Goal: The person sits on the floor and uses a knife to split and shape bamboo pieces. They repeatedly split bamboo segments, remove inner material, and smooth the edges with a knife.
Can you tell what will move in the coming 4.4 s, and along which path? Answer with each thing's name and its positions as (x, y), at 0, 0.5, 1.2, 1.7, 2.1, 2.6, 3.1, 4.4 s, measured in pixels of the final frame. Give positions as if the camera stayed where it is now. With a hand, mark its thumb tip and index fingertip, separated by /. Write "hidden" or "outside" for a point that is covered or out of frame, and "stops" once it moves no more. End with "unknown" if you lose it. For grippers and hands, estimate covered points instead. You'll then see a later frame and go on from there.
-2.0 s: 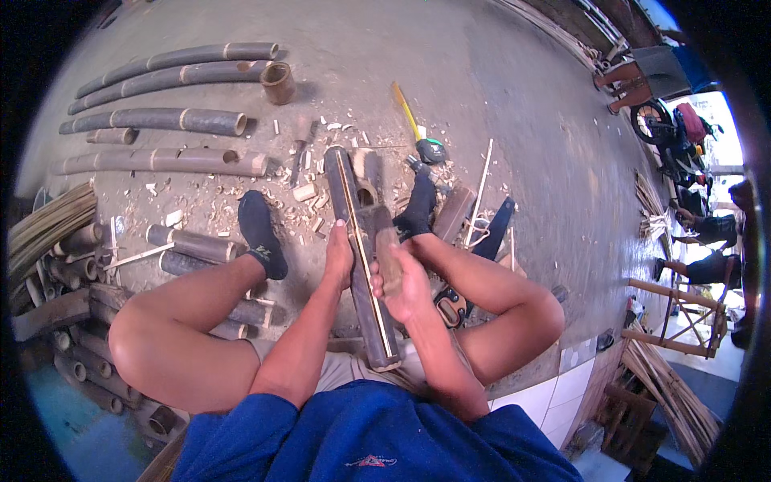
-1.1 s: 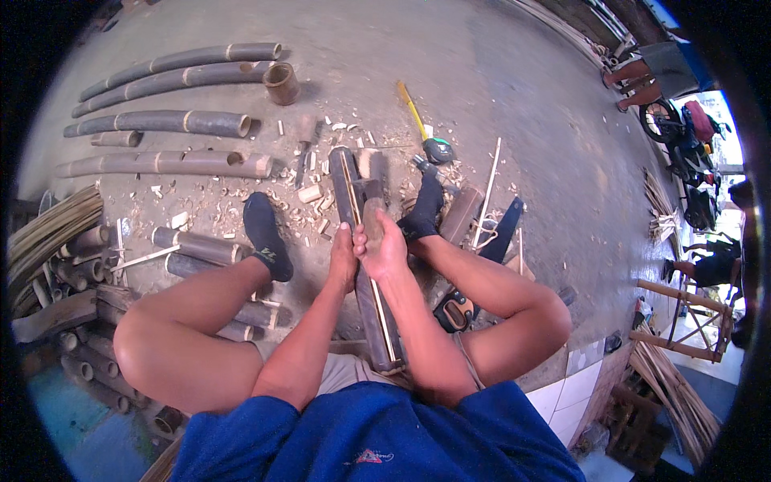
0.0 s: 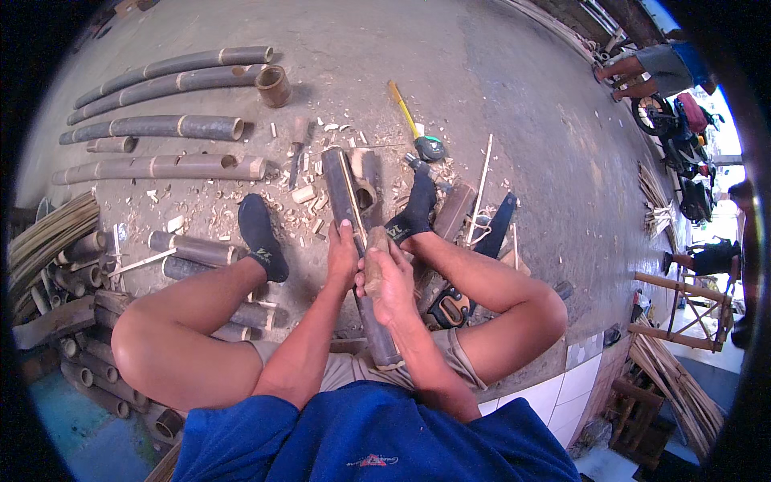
dark bamboo tube with a lengthwise slit: (355, 241) (353, 225) (363, 271) (351, 243) (230, 146) (332, 222) (352, 248) (359, 251)
knife with a wooden handle: (376, 247) (369, 247) (358, 193) (375, 164) (408, 246) (379, 237) (373, 295) (344, 192)
left hand: (346, 219)/(331, 218) (347, 224)/(334, 221) (355, 229)/(337, 216) (329, 214)/(342, 220) (187, 161)/(227, 129) (312, 202)/(340, 210) (332, 225)/(355, 235) (338, 239)/(351, 240)
right hand: (373, 249)/(369, 239) (363, 249)/(360, 242) (350, 200)/(348, 195) (379, 170)/(371, 168) (408, 260)/(404, 242) (385, 267)/(393, 230) (384, 322)/(384, 286) (346, 204)/(351, 180)

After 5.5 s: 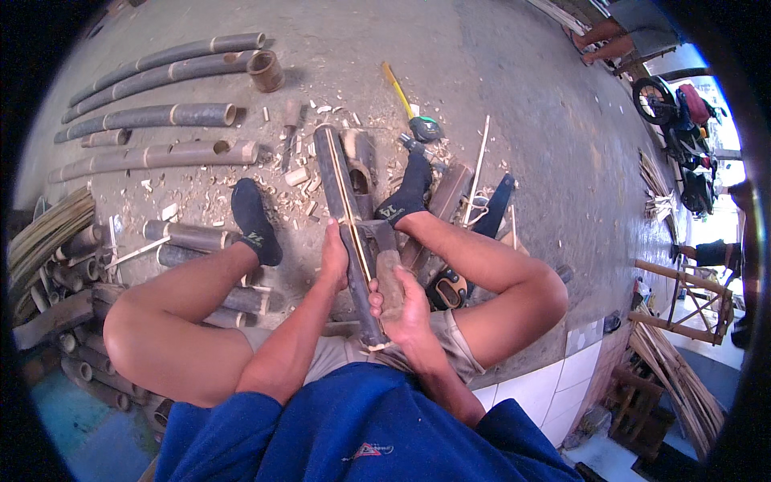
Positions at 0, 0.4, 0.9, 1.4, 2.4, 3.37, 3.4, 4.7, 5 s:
dark bamboo tube with a lengthwise slit: (349, 234) (354, 236) (352, 235) (353, 232) (352, 229) (356, 232) (356, 232) (351, 214) (353, 225)
knife with a wooden handle: (387, 259) (378, 233) (389, 262) (381, 259) (372, 224) (351, 151) (355, 148) (370, 216) (353, 156)
left hand: (330, 219)/(351, 228) (332, 221)/(359, 232) (338, 223)/(350, 224) (339, 218)/(359, 229) (339, 220)/(353, 234) (339, 225)/(349, 227) (339, 226)/(351, 228) (353, 220)/(348, 224) (351, 222)/(343, 227)
right hand: (397, 265)/(380, 267) (383, 236)/(372, 237) (403, 268)/(384, 270) (391, 259)/(376, 258) (382, 224)/(366, 229) (355, 138)/(348, 145) (357, 139)/(351, 146) (364, 224)/(360, 218) (347, 157)/(344, 160)

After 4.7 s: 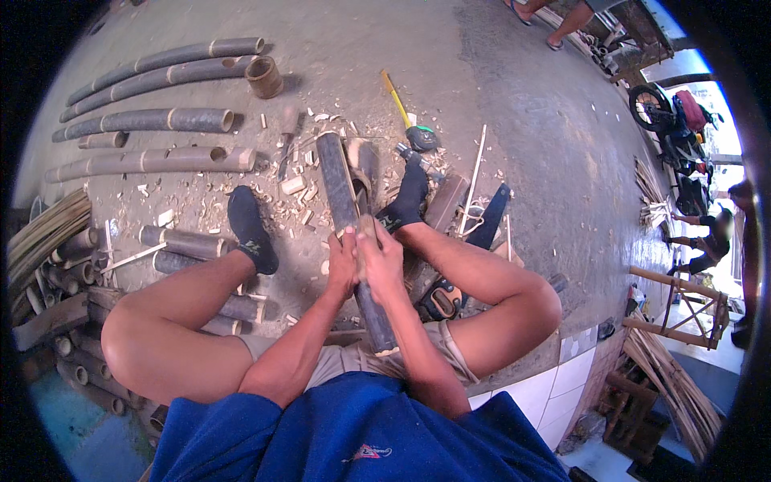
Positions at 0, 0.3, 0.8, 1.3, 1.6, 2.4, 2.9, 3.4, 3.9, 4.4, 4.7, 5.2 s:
dark bamboo tube with a lengthwise slit: (348, 223) (349, 234) (345, 239) (344, 246) (345, 246) (349, 243) (348, 241) (348, 245) (353, 247) (354, 245) (347, 240) (322, 172)
knife with a wooden handle: (367, 227) (351, 165) (371, 214) (373, 251) (365, 249) (333, 168) (376, 229) (371, 275) (389, 297) (383, 293) (371, 264) (431, 256)
left hand: (350, 229)/(345, 233) (348, 232)/(339, 235) (328, 231)/(350, 241) (325, 230)/(347, 237) (325, 233)/(342, 238) (329, 235)/(348, 242) (331, 232)/(351, 239) (326, 232)/(347, 239) (348, 225)/(343, 232) (346, 226)/(342, 231) (336, 224)/(341, 230) (339, 180)/(322, 167)
right hand: (361, 235)/(357, 228) (345, 166)/(342, 169) (373, 228)/(369, 212) (376, 263)/(378, 244) (363, 259)/(368, 239) (327, 170)/(338, 163) (374, 249)/(381, 223) (371, 291)/(378, 266) (391, 319)/(391, 292) (382, 312)/(384, 287) (371, 284)/(376, 254) (431, 284)/(438, 251)

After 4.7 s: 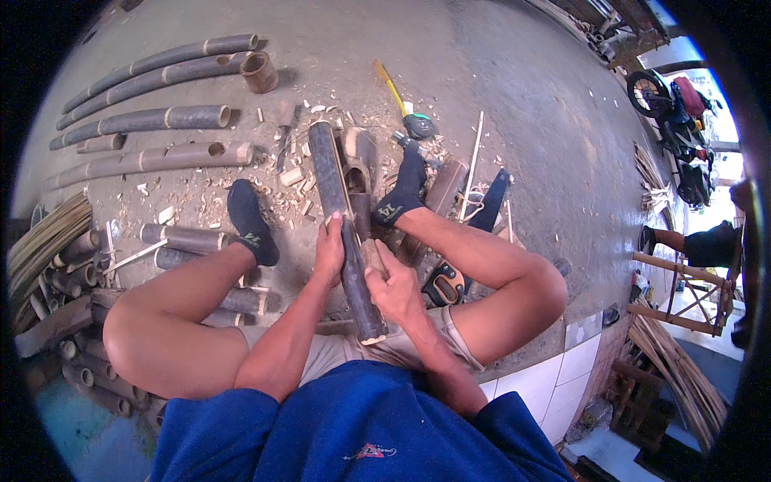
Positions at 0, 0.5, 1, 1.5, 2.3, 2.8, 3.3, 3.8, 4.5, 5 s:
dark bamboo tube with a lengthwise slit: (347, 229) (319, 161) (346, 181) (331, 189) (330, 180) stops
knife with a wooden handle: (371, 251) (430, 240) (436, 214) (408, 204) (340, 126) (302, 142) (314, 146) (321, 160) (317, 172) (312, 177)
thick brown bamboo tube (mallet): (442, 194) (442, 194) (442, 194) (442, 194) (442, 194) (456, 198) (537, 88) (311, 117) (297, 127) (296, 121)
left hand: (335, 213)/(341, 220) (336, 169)/(320, 157) (333, 204)/(342, 163) (308, 213)/(311, 179) (359, 138)/(349, 123) (322, 135)/(316, 143) (330, 143)/(324, 149) (339, 158)/(331, 154) (339, 170)/(330, 158) (336, 179)/(329, 164)
right hand: (372, 271)/(376, 242) (432, 268)/(438, 235) (435, 240)/(447, 212) (409, 226)/(417, 200) (568, 200)/(568, 185) (468, 271)/(486, 261) (551, 181)/(580, 159) (380, 170)/(384, 115) (357, 182)/(359, 127) (348, 192)/(360, 128)

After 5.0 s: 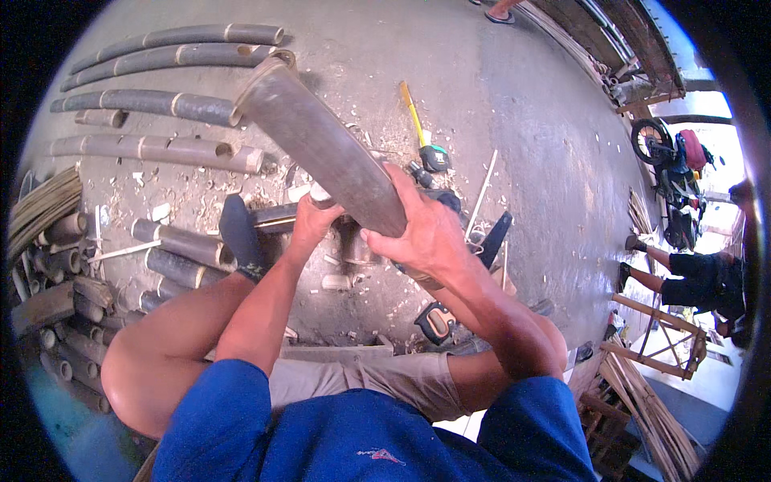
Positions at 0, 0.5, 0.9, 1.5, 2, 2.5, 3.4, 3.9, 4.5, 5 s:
dark bamboo tube with a lengthwise slit: (279, 217) (279, 217) (279, 217) (279, 217) (279, 217) (279, 217) (279, 217) (279, 217) (357, 205) (315, 137)
knife with a wooden handle: (322, 196) (324, 155) (306, 160) (277, 166) (317, 168) (322, 187) (317, 195) (322, 185) (340, 193) (326, 216)
thick brown bamboo tube (mallet): (325, 147) (461, 228) (434, 228) (426, 223) (417, 228) (427, 148) (337, 174) (359, 264) (376, 303) (449, 343)
left hand: (348, 205)/(342, 187) (342, 163)/(338, 175) (333, 163)/(333, 168) (274, 144)/(274, 148) (339, 168)/(330, 167) (345, 191)/(336, 181) (345, 199)/(338, 181) (282, 213)/(276, 208) (282, 187)/(282, 197) (288, 90)/(264, 65)
right hand: (372, 235)/(391, 167) (442, 293)/(461, 253) (421, 290)/(435, 256) (413, 284)/(427, 253) (405, 290)/(422, 254) (401, 255)/(453, 192) (386, 237)/(388, 168) (391, 325)/(406, 280) (382, 281)/(396, 259) (321, 258)/(341, 193)

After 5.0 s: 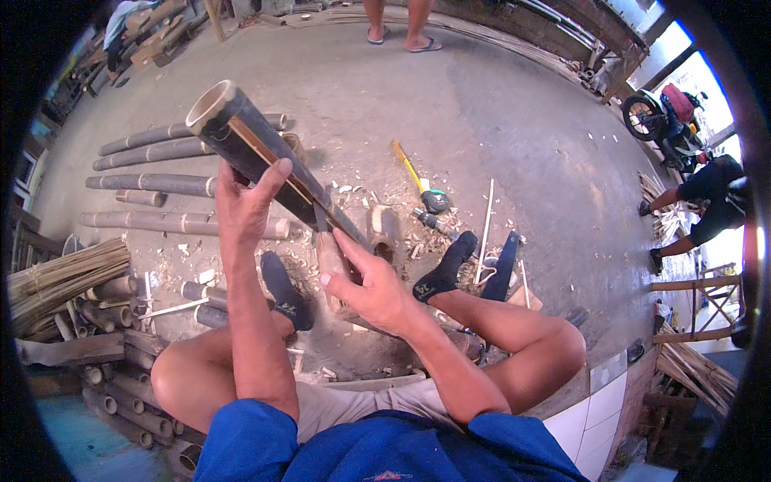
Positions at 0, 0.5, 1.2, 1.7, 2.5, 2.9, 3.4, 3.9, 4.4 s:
dark bamboo tube with a lengthwise slit: (293, 183) (300, 221) (302, 210) (303, 209) (286, 206) (288, 212) (285, 206) (285, 204) (271, 169)
knife with a wooden handle: (328, 247) (339, 276) (345, 268) (348, 279) (332, 267) (329, 264) (337, 283) (337, 278) (315, 245)
left hand: (286, 164)/(268, 149) (267, 141)/(240, 132) (280, 148)/(258, 133) (271, 159)/(247, 137) (245, 152)/(241, 136) (256, 168)/(245, 144) (246, 176)/(244, 147) (224, 186)/(251, 153) (225, 148)/(258, 131)
right hand: (328, 278)/(342, 234) (335, 293)/(346, 260) (335, 281)/(345, 251) (345, 296)/(355, 273) (329, 283)/(336, 262) (326, 282)/(333, 257) (332, 295)/(338, 274) (333, 293)/(338, 267) (331, 281)/(324, 227)

